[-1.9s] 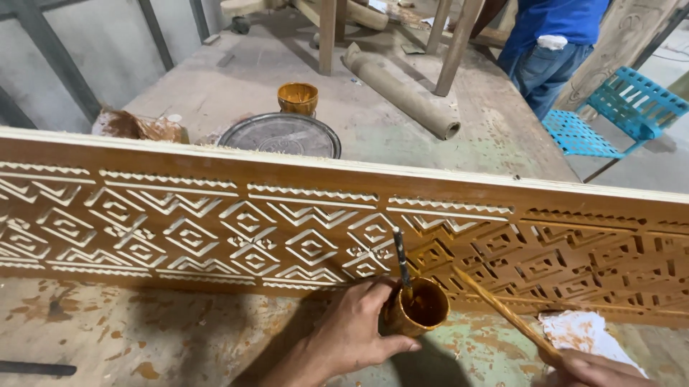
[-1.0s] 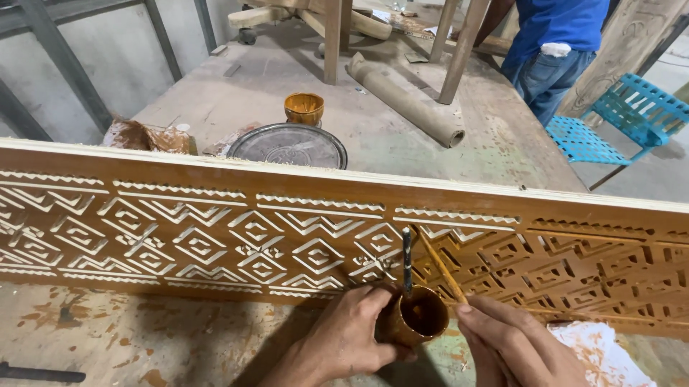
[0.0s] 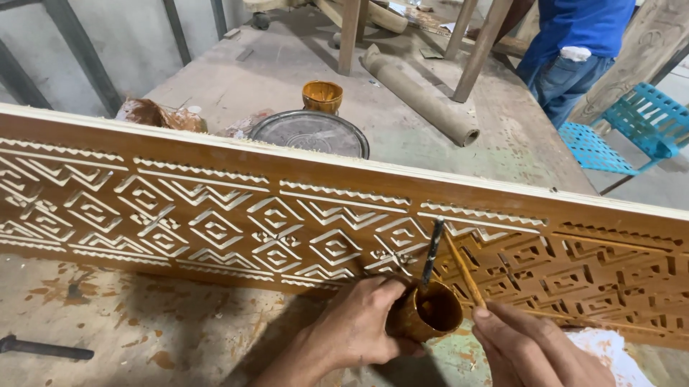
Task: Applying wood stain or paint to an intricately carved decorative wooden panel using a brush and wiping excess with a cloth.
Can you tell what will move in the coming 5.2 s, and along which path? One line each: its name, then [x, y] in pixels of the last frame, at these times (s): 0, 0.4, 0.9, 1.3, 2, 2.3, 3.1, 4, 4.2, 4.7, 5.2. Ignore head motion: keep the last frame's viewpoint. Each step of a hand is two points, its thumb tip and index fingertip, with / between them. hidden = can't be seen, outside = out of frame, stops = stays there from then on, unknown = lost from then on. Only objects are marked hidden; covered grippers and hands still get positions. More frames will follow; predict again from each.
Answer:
thin wooden paintbrush: [465, 275] [459, 275] [462, 282] [478, 285] [455, 276] [461, 269] [465, 278] [554, 307] [515, 287] [502, 279] [507, 279]
left hand: [411, 349]/[407, 298] [413, 355]/[400, 301] [418, 359]/[397, 307] [421, 363]/[401, 308] [417, 361]/[401, 308] [418, 355]/[397, 307] [419, 352]/[407, 294] [424, 354]/[414, 296] [425, 354]/[418, 288] [432, 349]/[432, 287] [437, 346]/[425, 300]
right hand: [484, 333]/[489, 321] [474, 342]/[463, 313] [476, 343]/[464, 316] [484, 348]/[484, 330] [466, 331]/[460, 312] [479, 326]/[476, 307] [497, 347]/[474, 320] [603, 352]/[602, 352] [546, 347]/[548, 332] [555, 351]/[513, 318] [556, 344]/[527, 319]

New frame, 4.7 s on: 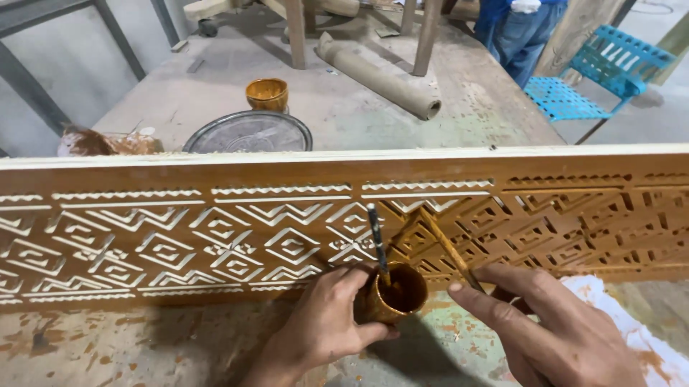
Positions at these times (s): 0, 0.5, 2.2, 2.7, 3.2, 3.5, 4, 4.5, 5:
stain-coated cup with stirring rod: [393, 293] [399, 289] [404, 312] [398, 311] [393, 295] [397, 292] [394, 294] [404, 291] [396, 296]
thin wooden paintbrush: [453, 254] [454, 254] [456, 337] [507, 328] [496, 289] [482, 242] [454, 244] [432, 243] [455, 258]
left hand: [394, 337]/[389, 273] [402, 332]/[388, 286] [367, 330]/[396, 282] [390, 347]/[389, 281] [393, 341]/[377, 285] [396, 340]/[382, 277] [390, 337]/[379, 280] [371, 337]/[373, 276] [385, 336]/[373, 284]
right hand: [513, 320]/[465, 293] [510, 314]/[476, 292] [548, 342]/[544, 329] [621, 356]/[611, 348] unknown

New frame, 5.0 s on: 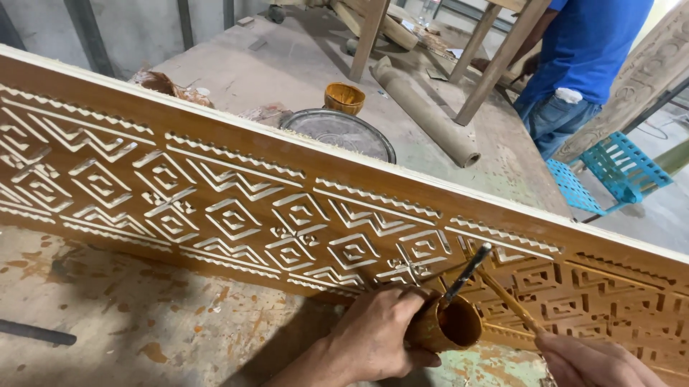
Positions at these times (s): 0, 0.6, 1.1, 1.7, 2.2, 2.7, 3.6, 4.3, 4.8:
stain-coated cup with stirring rod: [446, 324] [445, 320] [448, 322] [450, 321] [451, 324] [456, 327] [451, 323] [461, 319] [455, 318]
thin wooden paintbrush: [511, 302] [506, 291] [515, 294] [480, 306] [505, 308] [511, 312] [542, 306] [548, 296] [547, 294]
left hand: [429, 360]/[422, 307] [432, 360]/[421, 302] [428, 358]/[430, 297] [430, 354]/[434, 302] [438, 368]/[429, 307] [407, 353]/[420, 316] [433, 359]/[427, 307] [465, 360]/[460, 311] [462, 359]/[453, 315]
right hand: [543, 340]/[552, 330] [529, 329]/[539, 320] [530, 317]/[539, 320] [500, 362]/[500, 358] [515, 356]/[520, 341] [520, 352]/[533, 349] [557, 342]/[563, 331] [551, 332]/[572, 331] [547, 337]/[568, 332]

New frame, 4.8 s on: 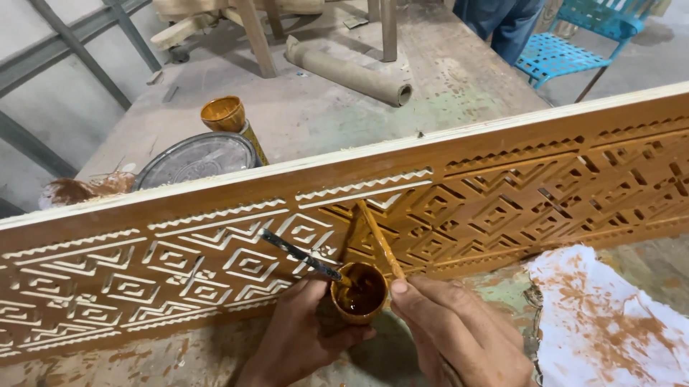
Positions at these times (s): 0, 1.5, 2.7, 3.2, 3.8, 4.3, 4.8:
stain-coated cup with stirring rod: [357, 293] [352, 312] [352, 301] [359, 302] [358, 300] [352, 303] [359, 305]
thin wooden paintbrush: [384, 246] [479, 300] hidden [434, 244] [396, 244] [419, 248] [400, 259]
left hand: [372, 335]/[356, 291] [348, 353]/[342, 288] [357, 345]/[339, 284] [361, 344]/[343, 277] [363, 341]/[347, 282] [354, 341]/[343, 279] [359, 346]/[345, 287]
right hand: [401, 294]/[407, 284] [481, 312]/[484, 307] unknown

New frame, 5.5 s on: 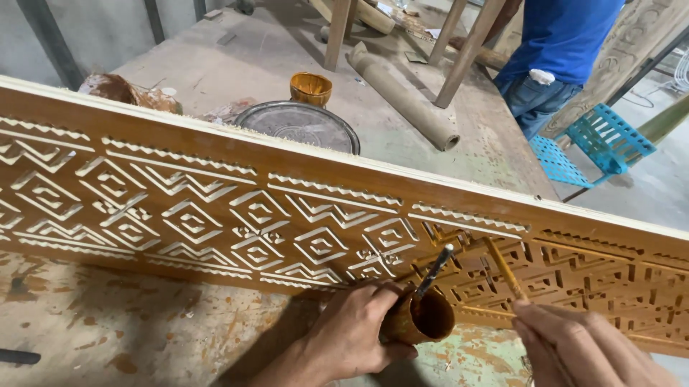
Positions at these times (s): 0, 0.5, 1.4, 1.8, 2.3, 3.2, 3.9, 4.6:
thin wooden paintbrush: [509, 278] [503, 285] [512, 283] [515, 282] [539, 280] [517, 287] [484, 283] [484, 283]
left hand: [408, 354]/[399, 299] [406, 359]/[396, 301] [379, 341]/[391, 303] [418, 354]/[411, 297] [418, 346]/[415, 289] [429, 348]/[429, 312] [425, 358]/[425, 307] [410, 358]/[404, 300]
right hand: [521, 331]/[525, 314] [526, 325]/[538, 316] [526, 331]/[538, 319] [516, 321]/[528, 314] [556, 314]/[564, 308] [511, 348]/[524, 320] [503, 361]/[493, 325] [499, 369]/[476, 327]

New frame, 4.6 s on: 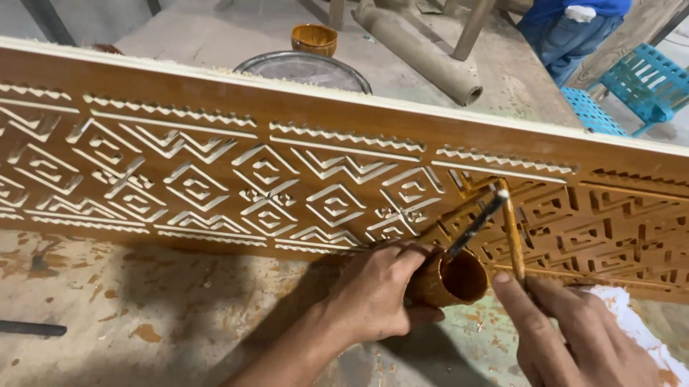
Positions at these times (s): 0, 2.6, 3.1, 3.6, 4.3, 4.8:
stain-coated cup with stirring rod: [450, 279] [421, 269] [363, 237] [350, 236] [354, 242] [341, 230]
thin wooden paintbrush: [515, 239] [470, 301] [400, 227] [384, 222] [381, 226] [350, 214]
stained white cloth: [635, 328] [581, 304] [565, 253] [537, 169] [563, 208] [516, 185]
left hand: [435, 320]/[427, 261] [415, 315]/[397, 257] [371, 282]/[355, 212] [360, 285]/[346, 226] [364, 290]/[351, 227] [353, 278]/[348, 218]
right hand: [533, 329]/[507, 285] [538, 319]/[567, 281] unknown

